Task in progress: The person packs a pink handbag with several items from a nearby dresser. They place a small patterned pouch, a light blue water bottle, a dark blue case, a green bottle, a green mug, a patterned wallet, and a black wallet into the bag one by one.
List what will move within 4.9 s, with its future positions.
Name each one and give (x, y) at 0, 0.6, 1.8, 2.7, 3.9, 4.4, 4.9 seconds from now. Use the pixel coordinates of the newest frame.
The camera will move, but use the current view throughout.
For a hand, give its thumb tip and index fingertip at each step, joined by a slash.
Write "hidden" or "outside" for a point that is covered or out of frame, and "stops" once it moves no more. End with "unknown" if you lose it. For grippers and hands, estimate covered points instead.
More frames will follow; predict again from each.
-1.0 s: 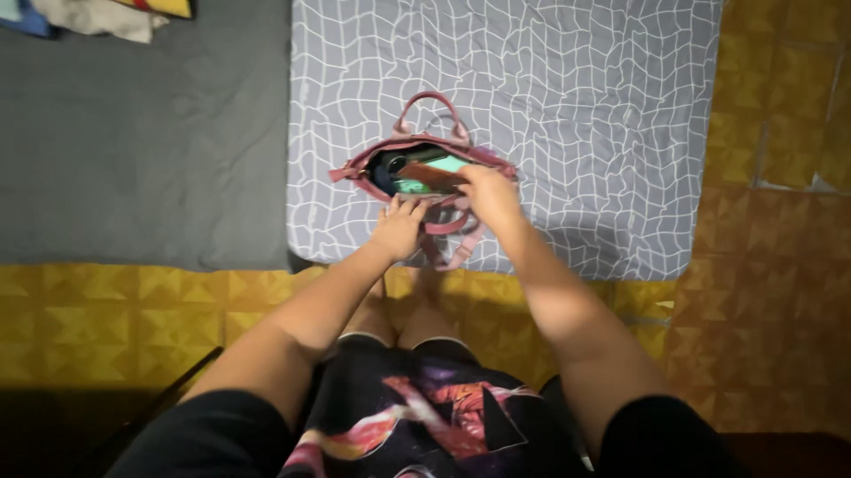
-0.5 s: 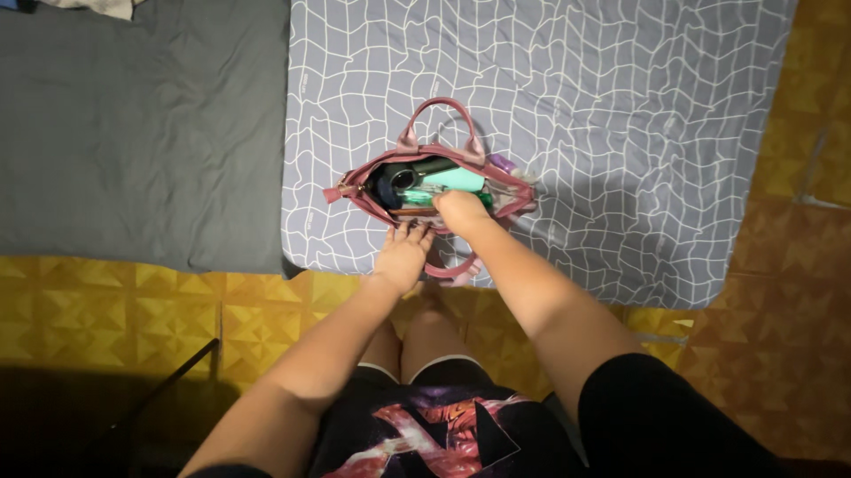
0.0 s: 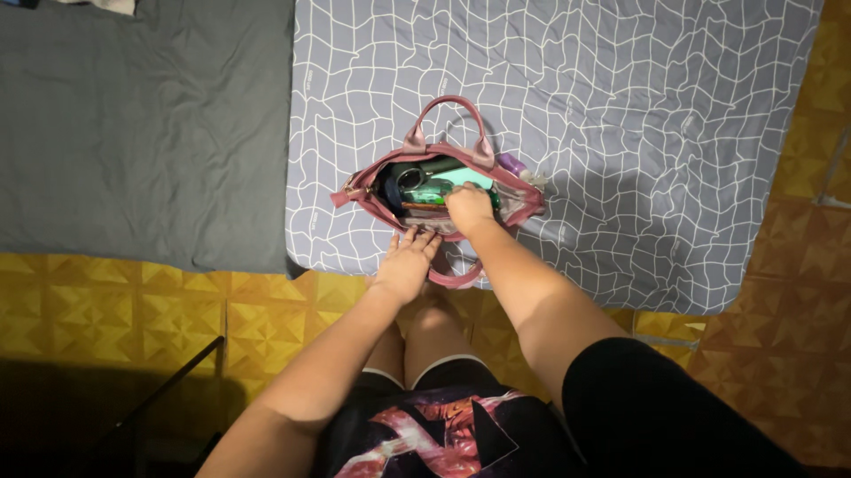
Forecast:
left hand: (417, 267)/(436, 235) (385, 288)/(379, 250) outside outside outside outside outside
right hand: (453, 201)/(454, 203) (462, 240)/(457, 232) outside outside outside outside outside

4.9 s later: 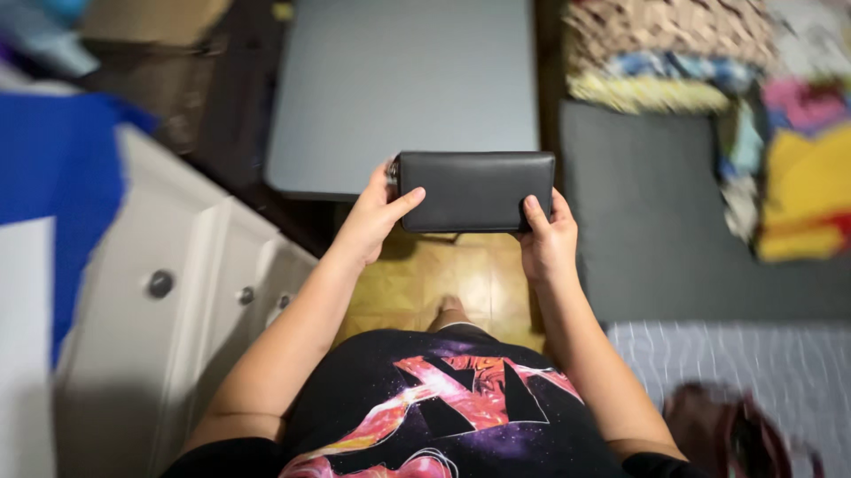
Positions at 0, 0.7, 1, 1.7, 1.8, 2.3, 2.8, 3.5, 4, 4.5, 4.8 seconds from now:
pink handbag: (729, 436) (729, 436) (729, 436) (729, 436) (729, 436) (742, 471) (716, 462) (719, 466) (719, 466) (716, 470) (726, 469)
black zip wallet: (476, 191) (817, 442) outside outside outside (766, 469) (754, 466) (739, 464) (743, 474) (733, 462) (719, 461)
left hand: (421, 191)/(404, 156) (716, 397)/(717, 395) (723, 455)/(712, 445) (733, 391)/(727, 386) (743, 395)/(736, 389) (763, 429)/(778, 423) (757, 431)/(757, 429) (764, 434)/(763, 430) (768, 430)/(766, 426) (757, 435)/(753, 430) (759, 433)/(771, 435)
right hand: (530, 200)/(534, 181) (779, 439)/(785, 432) outside outside outside outside outside/(752, 461) (723, 469)/(737, 447) outside/(733, 461) (732, 469)/(727, 438) (714, 460)/(716, 440)

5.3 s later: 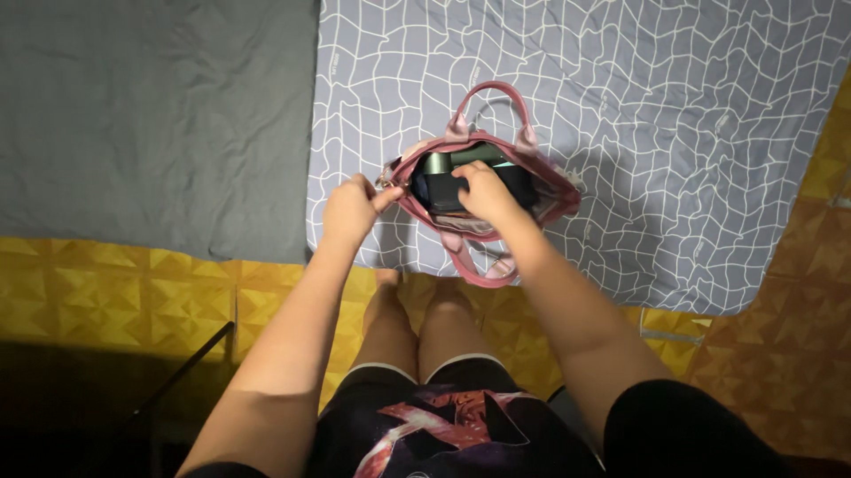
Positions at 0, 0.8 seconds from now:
left hand: (401, 192)/(369, 197) (376, 197)/(367, 202)
right hand: (458, 189)/(450, 170) (414, 196)/(423, 198)

